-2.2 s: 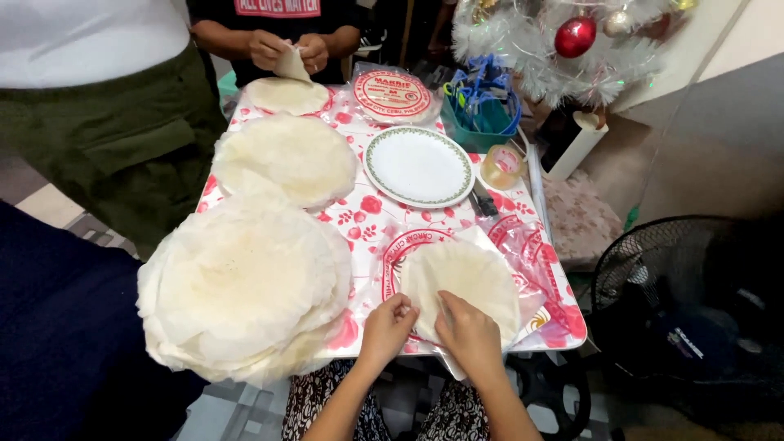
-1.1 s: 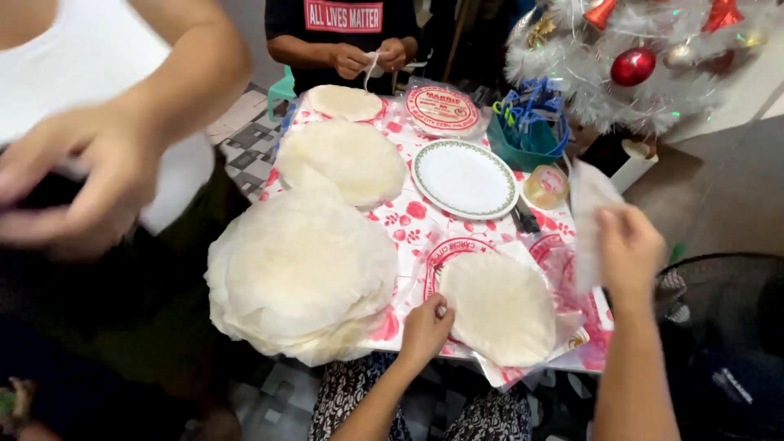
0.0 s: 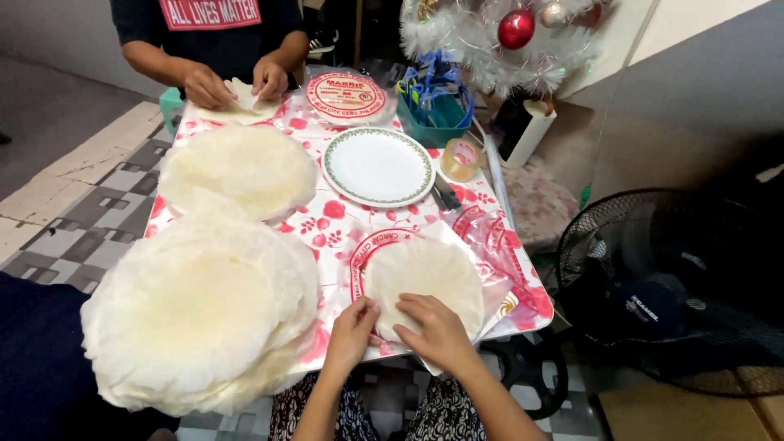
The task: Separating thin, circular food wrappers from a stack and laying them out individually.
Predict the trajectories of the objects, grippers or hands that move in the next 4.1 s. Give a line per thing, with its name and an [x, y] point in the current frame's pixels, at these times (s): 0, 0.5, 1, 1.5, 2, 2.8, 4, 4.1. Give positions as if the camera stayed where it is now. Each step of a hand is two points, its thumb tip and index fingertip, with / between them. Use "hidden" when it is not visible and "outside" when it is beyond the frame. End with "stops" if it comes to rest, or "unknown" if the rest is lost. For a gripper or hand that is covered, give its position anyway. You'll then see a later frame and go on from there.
thin round white wrapper: [425, 282] [425, 282] [427, 285] [432, 281] [486, 243] [515, 186] [189, 308] [189, 308]
left hand: [378, 307]/[380, 317] [388, 310]/[378, 319] [383, 314]/[382, 315] [385, 315]/[376, 320] [382, 313]/[369, 327] [377, 313]/[371, 314] [376, 315]/[378, 303] [373, 307]/[378, 300]
right hand: [396, 328]/[396, 304] [403, 315]/[406, 304] [393, 309]/[389, 305] [449, 270]/[455, 273] [511, 220]/[514, 228] [522, 163]/[526, 160] [381, 334]/[384, 300] [385, 324]/[386, 300]

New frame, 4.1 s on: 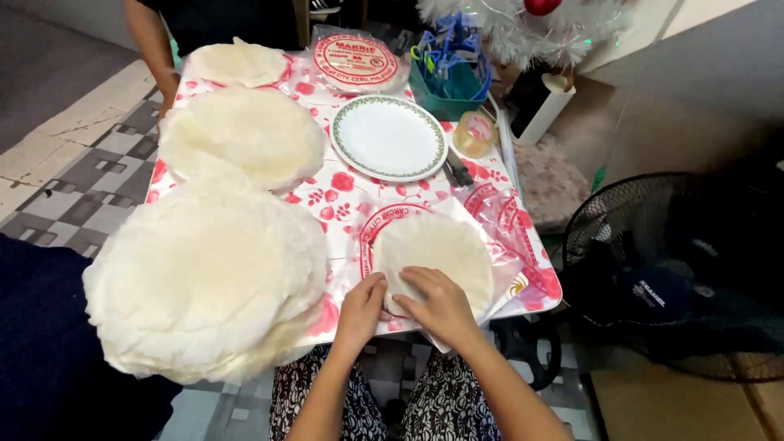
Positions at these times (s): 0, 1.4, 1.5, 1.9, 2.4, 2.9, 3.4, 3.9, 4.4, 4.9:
thin round white wrapper: [435, 263] [435, 263] [435, 263] [435, 263] [435, 263] [434, 264] [430, 262] [439, 244] [504, 205] [464, 189]
left hand: [385, 281]/[389, 275] [394, 287]/[390, 294] [393, 288]/[391, 295] [393, 289]/[390, 296] [393, 288]/[390, 294] [390, 286]/[388, 294] [396, 285]/[385, 293] [393, 286]/[384, 293] [394, 285]/[377, 302] [393, 288]/[381, 292]
right hand: [398, 298]/[399, 275] [403, 295]/[406, 283] [405, 291]/[404, 281] [406, 291]/[397, 282] [402, 289]/[400, 282] [405, 283]/[403, 277] [423, 265]/[425, 263] [469, 238]/[475, 236] [540, 186]/[540, 186] [463, 177]/[464, 176]

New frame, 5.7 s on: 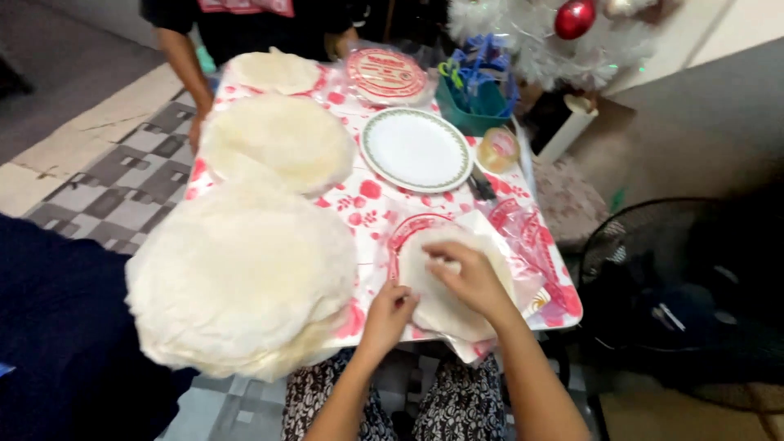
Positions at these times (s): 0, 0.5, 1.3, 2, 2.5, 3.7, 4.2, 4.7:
thin round white wrapper: [453, 277] [453, 277] [458, 275] [458, 266] [492, 253] [241, 268] stops
thin round white wrapper: hidden hidden hidden hidden hidden [466, 273] [466, 273] [500, 244]
left hand: [416, 297]/[416, 298] [419, 294]/[413, 305] [433, 299]/[428, 311] [432, 297]/[430, 305] [423, 297]/[423, 303] [418, 297]/[422, 299] [426, 291]/[413, 311] [428, 296]/[433, 288]
right hand: [429, 267]/[424, 246] [436, 308]/[435, 292] [441, 302]/[443, 297] [506, 266]/[505, 268] [532, 241]/[532, 238] [373, 224]/[368, 200] [431, 320]/[434, 290] [541, 247]/[535, 244]

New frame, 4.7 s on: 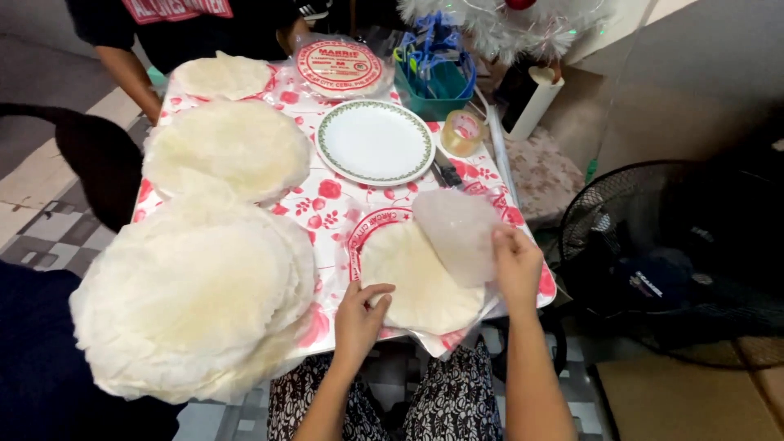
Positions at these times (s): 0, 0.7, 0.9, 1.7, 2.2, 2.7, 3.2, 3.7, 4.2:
thin round white wrapper: [458, 235] [327, 224] [179, 259] [191, 295] stops
left hand: [388, 297]/[394, 288] [382, 303]/[379, 287] [379, 306]/[377, 285] [367, 313]/[374, 272] [360, 302]/[364, 268] [364, 301]/[365, 269] [374, 298]/[376, 260] stops
right hand: [498, 235]/[494, 231] [339, 245]/[337, 202] [228, 224]/[221, 168] [401, 334]/[404, 309] [378, 316]/[389, 303] [389, 317]/[393, 302] [391, 304]/[395, 292] [380, 303]/[386, 291] [382, 303]/[386, 290]

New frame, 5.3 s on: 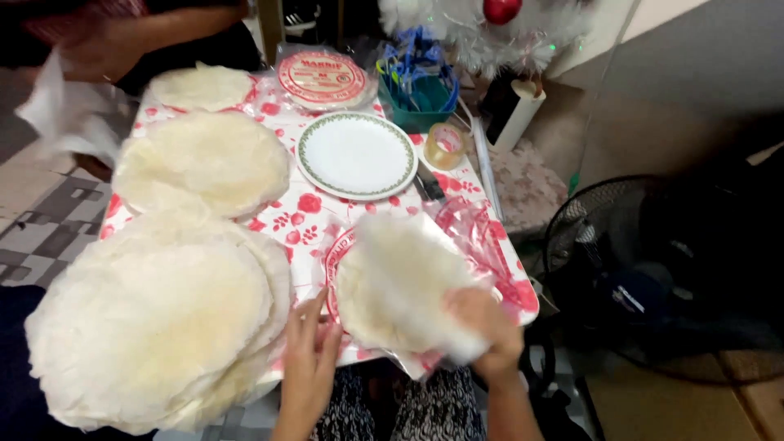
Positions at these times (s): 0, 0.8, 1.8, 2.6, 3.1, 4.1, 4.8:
thin round white wrapper: hidden [396, 292] [400, 290] [464, 264] [364, 240] [169, 315] [169, 315]
thin round white wrapper: hidden hidden hidden [387, 328] [383, 316] [381, 300] [382, 295]
small stack of round wrappers: [414, 284] [397, 296] [399, 293] [391, 325] [393, 307] [392, 300] [394, 295]
left hand: [336, 325]/[326, 288] [352, 308]/[369, 301] [376, 333]/[379, 323] [344, 324]/[350, 311] [328, 323]/[316, 280] [321, 325]/[323, 289] [330, 319]/[340, 299]
right hand: [451, 341]/[456, 317] [436, 339]/[409, 320] [388, 334]/[378, 322] [477, 241]/[476, 236] [347, 252]/[346, 207] [356, 358]/[353, 325] [354, 352]/[355, 351]

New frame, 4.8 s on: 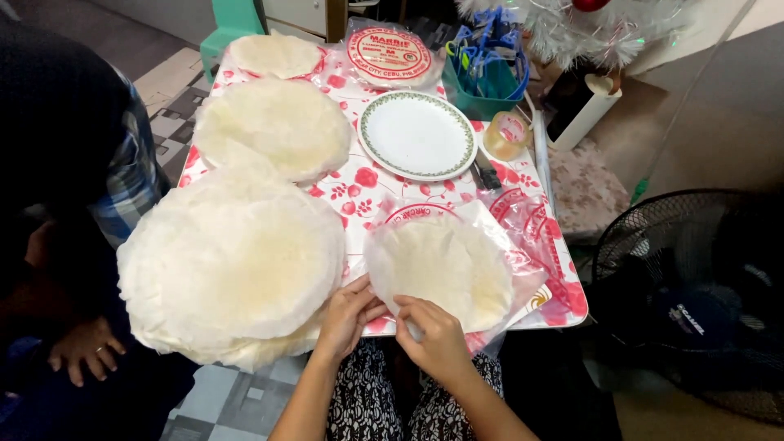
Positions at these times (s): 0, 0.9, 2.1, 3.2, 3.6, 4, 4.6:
thin round white wrapper: [431, 272] [434, 272] [436, 272] [450, 257] [498, 235] [527, 209] [531, 176]
small stack of round wrappers: [439, 276] [439, 275] [440, 274] [423, 290] [423, 289] [430, 283] [433, 281]
left hand: [377, 288]/[388, 270] [376, 286]/[389, 270] [396, 292]/[394, 279] [391, 289]/[388, 274] [388, 294]/[381, 268] [385, 295]/[373, 259] [385, 293]/[352, 247]
right hand: [400, 321]/[400, 321] [391, 302]/[392, 304] [403, 295]/[404, 299] [490, 253]/[487, 252] [544, 216]/[545, 211] [584, 174]/[584, 169] [557, 146]/[557, 141]

